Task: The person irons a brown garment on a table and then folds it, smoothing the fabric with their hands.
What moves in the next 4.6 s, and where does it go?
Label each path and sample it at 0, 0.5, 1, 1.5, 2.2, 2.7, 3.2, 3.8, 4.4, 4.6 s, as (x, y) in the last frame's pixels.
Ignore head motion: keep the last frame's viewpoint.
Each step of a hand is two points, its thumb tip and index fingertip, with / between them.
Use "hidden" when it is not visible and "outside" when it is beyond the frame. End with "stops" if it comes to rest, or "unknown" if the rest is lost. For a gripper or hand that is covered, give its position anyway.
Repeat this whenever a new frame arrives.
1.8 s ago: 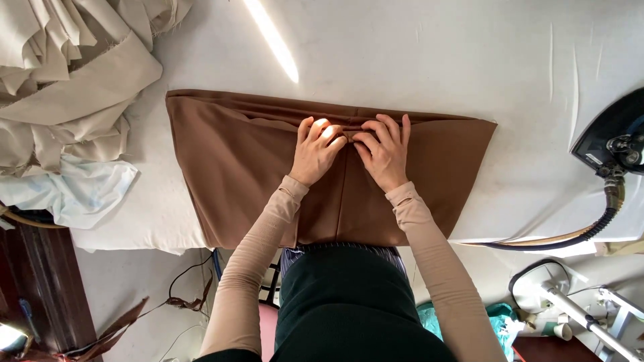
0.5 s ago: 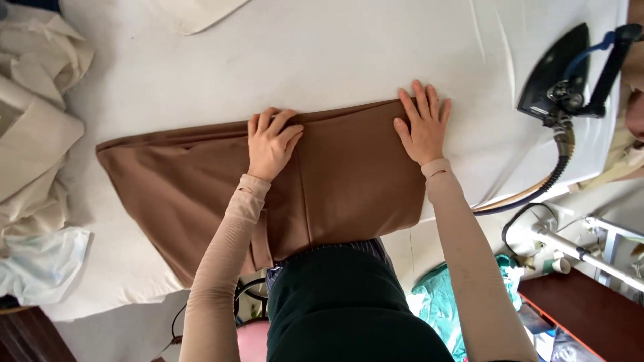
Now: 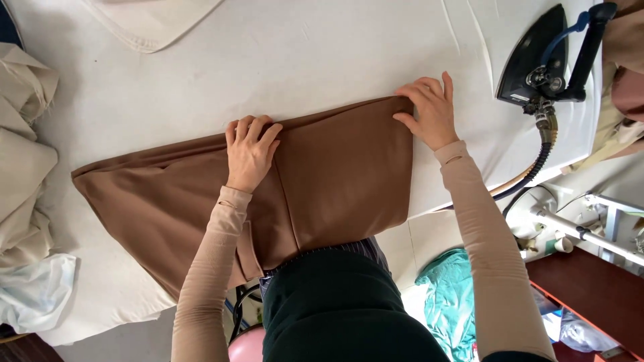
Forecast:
black steam iron with hose: (543, 62) (543, 62) (543, 62) (543, 62) (543, 62) (551, 47) (501, 72) (414, 113) (415, 108) (415, 107)
left hand: (276, 140)/(278, 127) (274, 135)/(279, 128) (275, 134)/(279, 127) (271, 139)/(279, 128) (367, 138)/(382, 122) (380, 119)/(396, 105) (381, 119)/(391, 111) (294, 119)/(298, 108) (275, 146)/(262, 129) (274, 144)/(262, 128)
right hand: (393, 115)/(395, 94) (399, 120)/(402, 96) (405, 101)/(412, 106) (400, 94)/(411, 102) (397, 96)/(416, 95) (551, 47)/(612, 31) (528, 59)/(525, 77) (416, 103)/(444, 116) (418, 92)/(440, 116) (419, 90)/(440, 113)

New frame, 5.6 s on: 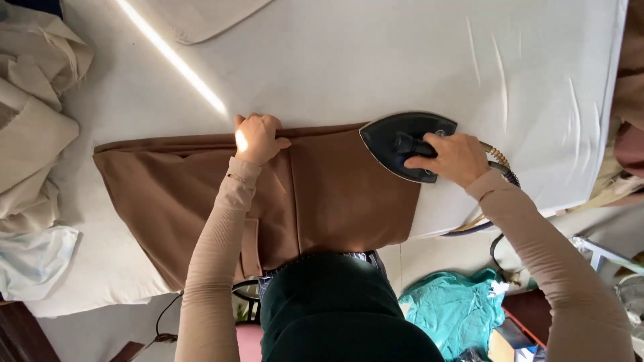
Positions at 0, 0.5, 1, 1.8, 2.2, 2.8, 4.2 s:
brown garment: (272, 196) (256, 196) (270, 200) (257, 193) (262, 196) (261, 200) (269, 203)
black steam iron with hose: (408, 146) (332, 145) (338, 151) (311, 147) (315, 114) (348, 148) (448, 104)
left hand: (285, 146)/(277, 133) (191, 131)/(155, 112) (120, 149)/(116, 162) (92, 152)/(93, 169) (96, 149)/(89, 174) (96, 154)/(81, 182) (95, 162)/(86, 188)
right hand: (407, 166)/(440, 155) (329, 172)/(362, 152) (340, 174)/(366, 153) (307, 178)/(341, 160) (311, 123)/(351, 122) (341, 166)/(377, 161) (456, 94)/(473, 115)

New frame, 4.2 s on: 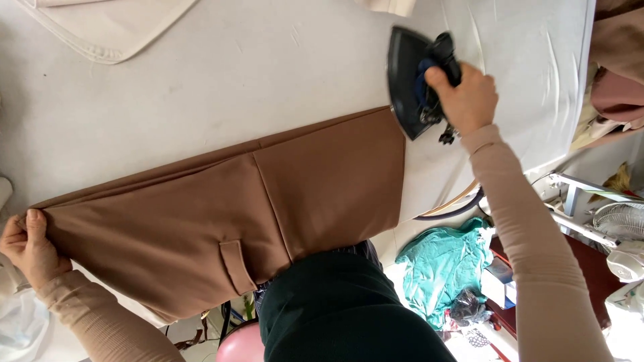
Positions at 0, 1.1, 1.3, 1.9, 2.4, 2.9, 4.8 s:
brown garment: (247, 211) (224, 223) (203, 228) (191, 246) (207, 231) (206, 239) (273, 278)
black steam iron with hose: (420, 80) (266, 189) (260, 164) (189, 177) (346, 69) (487, 47) (469, 70)
left hand: (35, 209)/(33, 239) (33, 199)/(43, 200) (24, 205)/(37, 210) (16, 209)/(31, 209) (31, 205)/(41, 209) (21, 231)/(26, 215) outside
right hand: (427, 68)/(447, 86) (267, 226)/(287, 194) (257, 196)/(288, 170) (187, 207)/(219, 173) (341, 59)/(370, 64) (511, 19)/(511, 27) (514, 211)/(508, 196)

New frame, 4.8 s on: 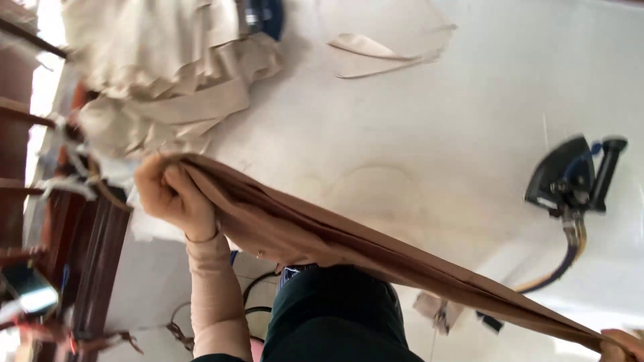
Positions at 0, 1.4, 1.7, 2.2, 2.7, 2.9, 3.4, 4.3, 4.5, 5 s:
brown garment: (352, 246) (380, 177) (385, 171) (370, 169) (375, 181) (374, 183) (377, 180) (375, 169) (368, 175) (342, 177)
black steam iron with hose: (570, 179) (570, 179) (570, 179) (570, 179) (570, 179) (570, 179) (570, 179) (564, 173) (478, 158) (359, 140)
left hand: (164, 167)/(171, 158) (318, 102)/(314, 106) (318, 100)/(313, 104) (337, 132)/(337, 112) (340, 143)/(338, 113) (341, 142)/(347, 120) (336, 147)/(365, 132) (339, 135)/(367, 133) (335, 138)/(363, 135) (310, 100)/(320, 80)
right hand: (604, 348)/(598, 328) (491, 200)/(492, 182) (338, 153)/(345, 129) (408, 166)/(413, 161) (432, 191)/(445, 198) (432, 190)/(446, 197) (433, 192)/(423, 176) (603, 163)/(594, 181) (481, 166)/(497, 166) (342, 144)/(371, 146)

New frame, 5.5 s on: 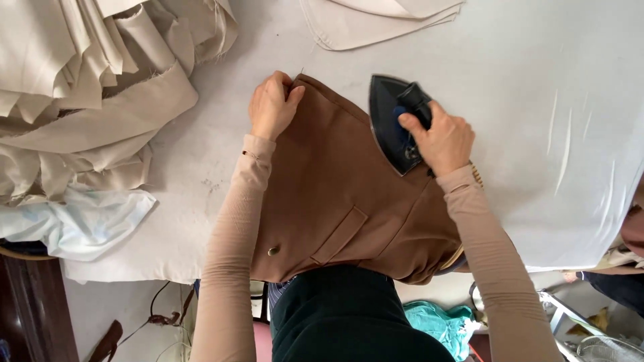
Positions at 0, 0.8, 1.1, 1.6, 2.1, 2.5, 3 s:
brown garment: (347, 191) (333, 195) (333, 195) (333, 195) (332, 182) (342, 185) (324, 189)
black steam iron with hose: (401, 121) (306, 118) (306, 106) (381, 102) (483, 101) (494, 109) (379, 127)
left hand: (301, 90)/(289, 88) (202, 95)/(208, 98) (194, 101)/(207, 107) (270, 103)/(269, 91) (399, 184)/(400, 134) (426, 225)/(441, 192) (434, 232)/(433, 224)
right hand: (398, 116)/(427, 118) (276, 139)/(313, 122) (280, 119)/(316, 106) (376, 93)/(407, 104) (503, 78)/(512, 105) (519, 82)/(526, 112) (365, 138)/(392, 124)

